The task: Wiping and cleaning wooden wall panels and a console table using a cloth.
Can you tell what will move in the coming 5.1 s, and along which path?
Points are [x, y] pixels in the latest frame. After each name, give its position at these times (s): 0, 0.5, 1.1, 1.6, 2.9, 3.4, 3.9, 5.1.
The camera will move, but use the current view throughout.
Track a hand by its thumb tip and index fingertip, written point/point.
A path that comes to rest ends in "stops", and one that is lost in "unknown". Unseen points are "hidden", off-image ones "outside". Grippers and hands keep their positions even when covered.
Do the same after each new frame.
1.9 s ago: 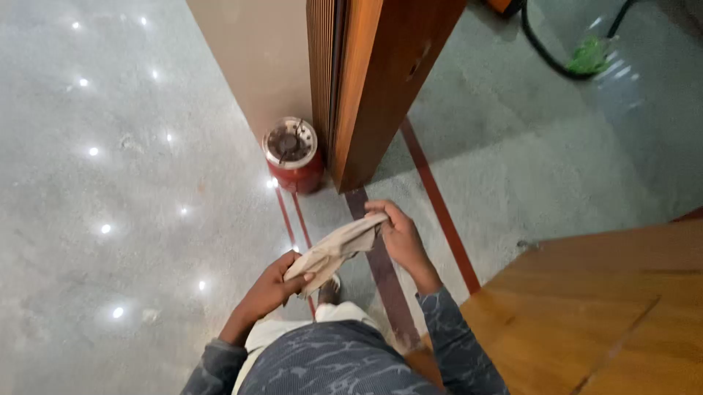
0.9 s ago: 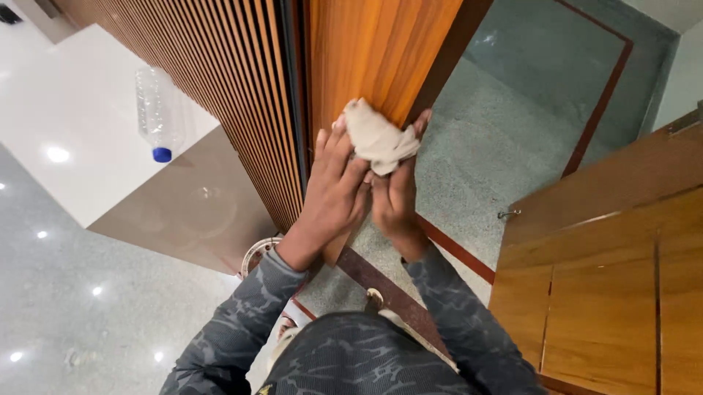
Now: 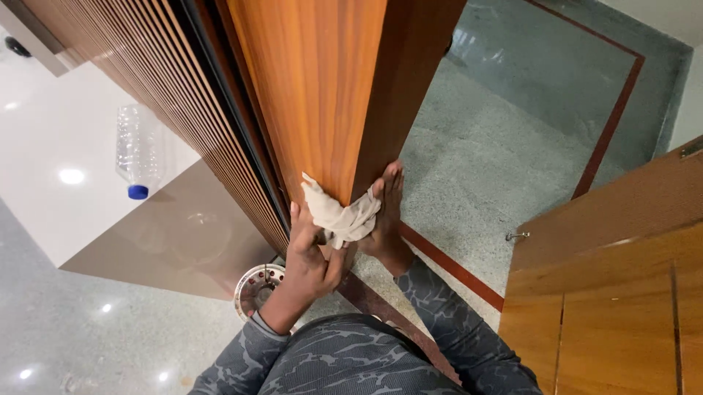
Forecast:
beige cleaning cloth: [343, 216] [343, 164] [352, 217] [358, 193] [380, 122] [422, 134] [376, 195] [376, 218]
left hand: [345, 241]/[322, 218] [341, 190]/[307, 156] [349, 237]/[328, 219] [358, 224]/[371, 203] [386, 138]/[338, 96] [394, 175]/[404, 132] [366, 227]/[380, 201] [366, 241]/[376, 223]
right hand: [341, 221]/[383, 180] [359, 173]/[418, 118] [395, 193]/[392, 179] [393, 179]/[401, 172] [425, 102]/[429, 93] [436, 132]/[443, 102] [410, 183]/[407, 173] [389, 211]/[389, 202]

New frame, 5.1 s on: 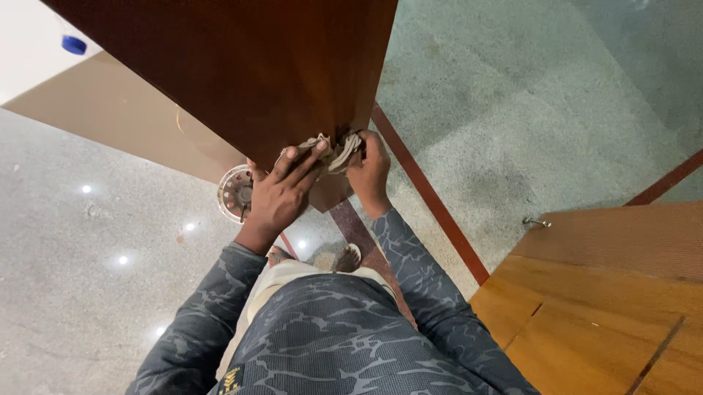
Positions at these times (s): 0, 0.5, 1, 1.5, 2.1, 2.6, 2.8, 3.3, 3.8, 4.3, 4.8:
beige cleaning cloth: [330, 153] [324, 174] [332, 165] [315, 179] [213, 191] [227, 137] [227, 158] [239, 150] [227, 146] [262, 180] [224, 160]
left hand: [305, 174]/[322, 158] [300, 204]/[310, 186] [314, 213]/[323, 188] [302, 219]/[304, 196] [237, 221]/[237, 177] [212, 155]/[212, 133] [211, 191]/[209, 157] [234, 173]/[235, 147] [226, 180]/[226, 146] [256, 207]/[259, 182] [209, 171]/[199, 148]
right hand: [354, 148]/[356, 138] [338, 177]/[344, 157] [334, 171]/[345, 151] [319, 179]/[331, 165] [169, 200]/[169, 182] [245, 157]/[243, 146] [226, 179]/[239, 156] [242, 167]/[247, 146] [222, 172]/[229, 144] [259, 195]/[262, 183] [240, 196]/[247, 178]

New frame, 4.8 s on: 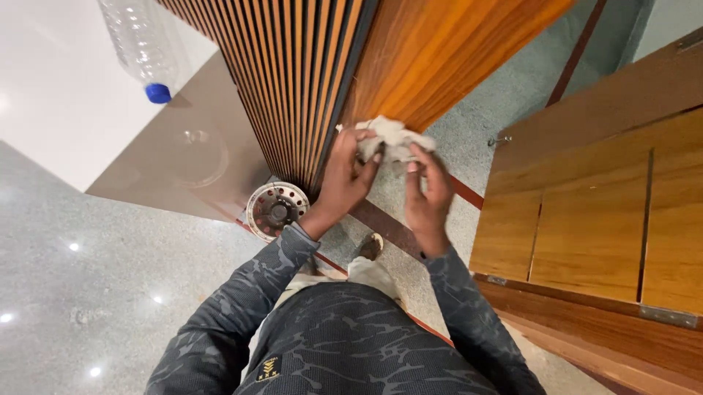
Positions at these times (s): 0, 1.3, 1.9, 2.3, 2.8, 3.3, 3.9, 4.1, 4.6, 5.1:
beige cleaning cloth: [390, 138] [315, 10] outside [323, 33] outside outside outside outside outside outside
left hand: [376, 154]/[370, 134] [280, 7]/outside outside [279, 17]/outside outside outside outside outside outside outside
right hand: [410, 164]/[414, 146] [331, 52]/[336, 41] [310, 24]/outside [308, 52]/[325, 7] outside outside outside outside outside unknown

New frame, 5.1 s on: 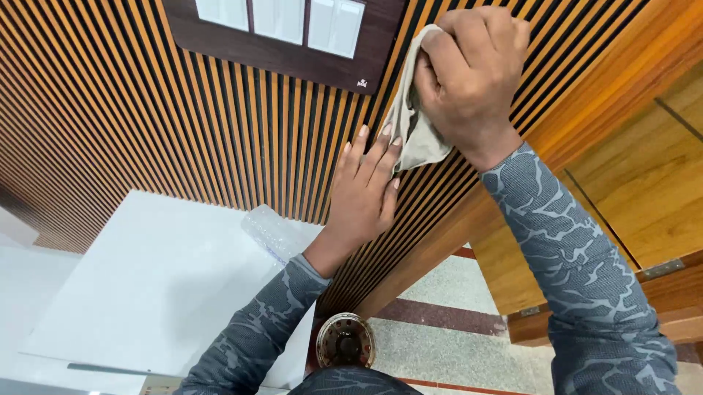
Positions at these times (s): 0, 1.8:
left hand: [393, 181]/[397, 139] [404, 161]/[406, 108]

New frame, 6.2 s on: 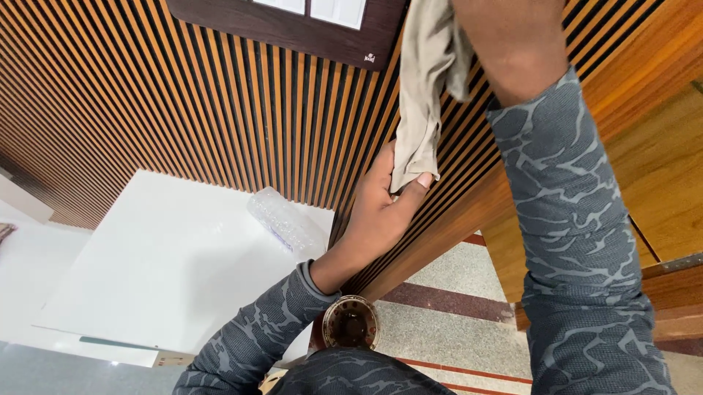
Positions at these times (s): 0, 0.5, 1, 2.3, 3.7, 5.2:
beige cleaning cloth: [426, 88] [403, 132] [395, 111] [329, 175] [368, 260] [151, 202]
left hand: [427, 176]/[424, 142] [419, 192]/[418, 169] [393, 168]/[391, 137] [296, 151]/[304, 144] [248, 323]/[253, 310] outside

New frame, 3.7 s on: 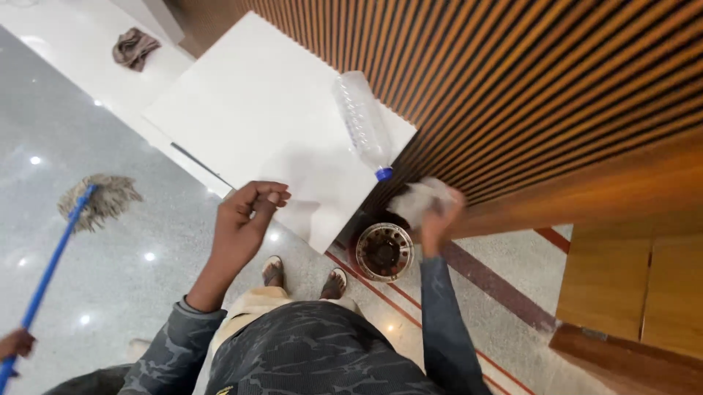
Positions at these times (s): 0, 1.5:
beige cleaning cloth: [420, 202] [240, 51]
left hand: [274, 196]/[284, 188] [12, 154]/[28, 148]
right hand: [426, 198]/[445, 188] [214, 78]/[244, 53]

